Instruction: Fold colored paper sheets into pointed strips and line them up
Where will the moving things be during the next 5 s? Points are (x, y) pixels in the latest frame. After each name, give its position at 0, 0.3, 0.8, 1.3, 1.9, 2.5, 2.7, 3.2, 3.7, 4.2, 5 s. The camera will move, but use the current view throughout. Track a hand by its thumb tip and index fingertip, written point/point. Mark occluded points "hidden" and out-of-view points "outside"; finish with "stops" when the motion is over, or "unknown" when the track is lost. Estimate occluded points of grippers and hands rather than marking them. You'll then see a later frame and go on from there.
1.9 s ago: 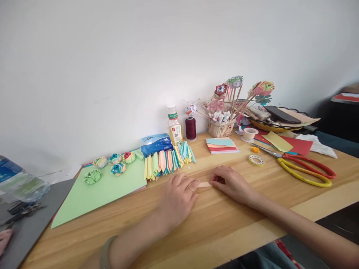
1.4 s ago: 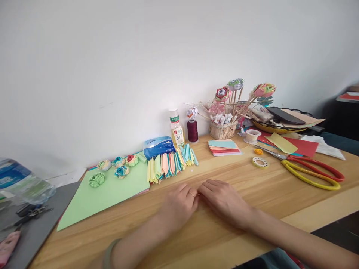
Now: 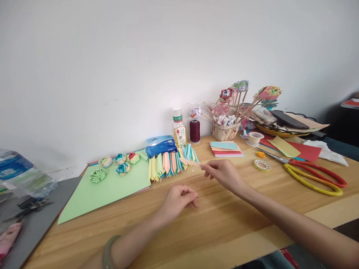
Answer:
peach folded paper strip: (191, 163) (184, 161) (180, 161) stops
light blue paper sheet: (224, 146) (224, 146) (221, 146) (200, 184) (214, 206) (213, 205) (212, 205) (213, 205) (217, 202) (210, 206) (211, 205)
left hand: (201, 193)/(198, 199) (199, 195)/(197, 200) (200, 195)/(198, 201) (198, 200)/(195, 181) (200, 213)/(207, 219) (196, 207)/(198, 207) (196, 207)/(198, 207) (199, 207)/(210, 207) (204, 215)/(210, 206) (197, 234)/(199, 217) (197, 234)/(200, 218)
right hand: (201, 163)/(206, 177) (189, 161)/(197, 172) (224, 154)/(224, 149) (212, 184)/(206, 183) (228, 204)/(224, 205) (228, 199)/(231, 200) (228, 199)/(231, 199) (229, 197)/(232, 199) (219, 235)/(207, 208) (234, 234)/(219, 206) (218, 247)/(204, 216)

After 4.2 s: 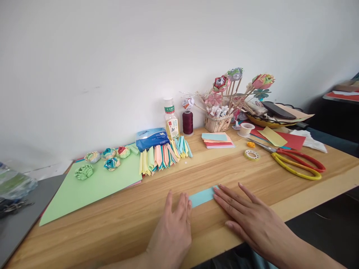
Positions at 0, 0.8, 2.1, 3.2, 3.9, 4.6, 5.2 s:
light blue paper sheet: (202, 197) (203, 195) (199, 194) (205, 187) (203, 186) (203, 185) (201, 192)
left hand: (190, 223)/(192, 207) (190, 223)/(193, 208) (184, 192)/(187, 196) (195, 205)/(194, 206) (192, 209)/(193, 212) (198, 208)/(194, 210) (191, 196)/(190, 194)
right hand: (225, 221)/(211, 196) (209, 234)/(196, 206) (213, 204)/(212, 204) (210, 204)/(210, 210) (206, 197)/(207, 203) (206, 198)/(207, 202) (205, 214)/(200, 210)

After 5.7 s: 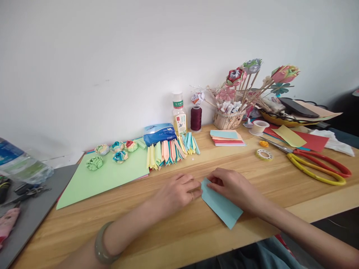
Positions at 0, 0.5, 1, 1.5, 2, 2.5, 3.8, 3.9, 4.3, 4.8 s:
light blue paper sheet: (220, 204) (219, 205) (219, 206) (219, 206) (221, 204) (207, 182) (204, 180) (204, 179) (204, 180) (209, 184)
left hand: (199, 194)/(202, 192) (200, 194)/(201, 191) (198, 195)/(205, 193) (197, 194)/(205, 193) (185, 188)/(204, 191) (198, 194)/(203, 192) (196, 196)/(200, 197) (199, 197)/(201, 195) (200, 198)/(199, 197) (198, 191)/(198, 189)
right hand: (211, 182)/(210, 183) (213, 188)/(208, 189) (214, 189)/(208, 189) (214, 189)/(209, 189) (240, 198)/(224, 198) (216, 190)/(211, 193) (210, 186)/(210, 193) (210, 187)/(211, 192) (210, 187)/(208, 187) (212, 202)/(203, 200)

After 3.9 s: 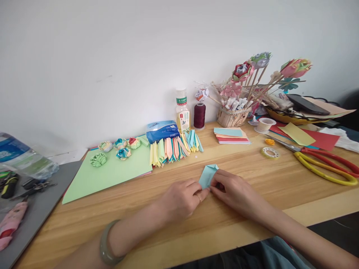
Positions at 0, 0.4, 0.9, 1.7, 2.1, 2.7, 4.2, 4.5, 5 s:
light blue paper sheet: (208, 177) (208, 178) (213, 182) (217, 198) (216, 199) (216, 201) (211, 181) stops
left hand: (203, 195)/(205, 193) (204, 196)/(203, 195) (202, 189)/(202, 187) (202, 185)/(201, 185) (199, 187)/(203, 184) (198, 189)/(205, 186) (202, 188)/(199, 190) (202, 187)/(197, 191) (197, 186)/(201, 190)
right hand: (213, 185)/(215, 190) (213, 185)/(212, 185) (216, 200)/(207, 198) (215, 179)/(211, 181) (214, 179)/(210, 183) (215, 186)/(209, 190) (231, 187)/(222, 180) (226, 184)/(220, 183) (226, 182)/(222, 185)

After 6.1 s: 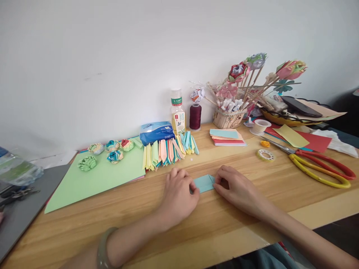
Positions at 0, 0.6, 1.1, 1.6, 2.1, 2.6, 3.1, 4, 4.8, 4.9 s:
light blue paper sheet: (204, 184) (204, 184) (203, 184) (204, 183) (204, 185) (207, 191) (208, 196) (208, 190) (206, 188) (206, 187)
left hand: (194, 187)/(194, 193) (195, 187)/(194, 193) (192, 190)/(191, 189) (193, 191)/(208, 195) (191, 194)/(201, 197) (202, 197)/(205, 184) (193, 192)/(201, 197) (199, 192)/(201, 194) (199, 191)/(199, 193) (198, 191)/(198, 192)
right hand: (219, 183)/(219, 187) (217, 181)/(219, 188) (216, 184)/(218, 184) (220, 183)/(221, 187) (224, 182)/(218, 184) (215, 215)/(202, 220) (224, 195)/(212, 192) (223, 192)/(214, 191) (219, 186)/(219, 192) (219, 185)/(218, 191)

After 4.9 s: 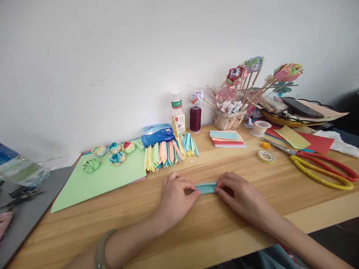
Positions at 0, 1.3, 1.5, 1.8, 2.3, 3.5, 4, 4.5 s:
light blue paper sheet: (205, 188) (207, 190) (208, 189) (211, 184) (207, 190) (204, 188) stops
left hand: (198, 192)/(198, 193) (199, 193)/(205, 195) (200, 204)/(207, 195) (209, 216)/(204, 194) (200, 206)/(203, 197) (193, 189)/(196, 192) (194, 189)/(207, 187) (193, 189)/(207, 186)
right hand: (218, 186)/(218, 192) (219, 185)/(213, 187) (218, 189)/(209, 188) (215, 227)/(201, 191) (223, 205)/(207, 187) (212, 179)/(208, 184) (210, 180)/(210, 182) (218, 171)/(218, 175)

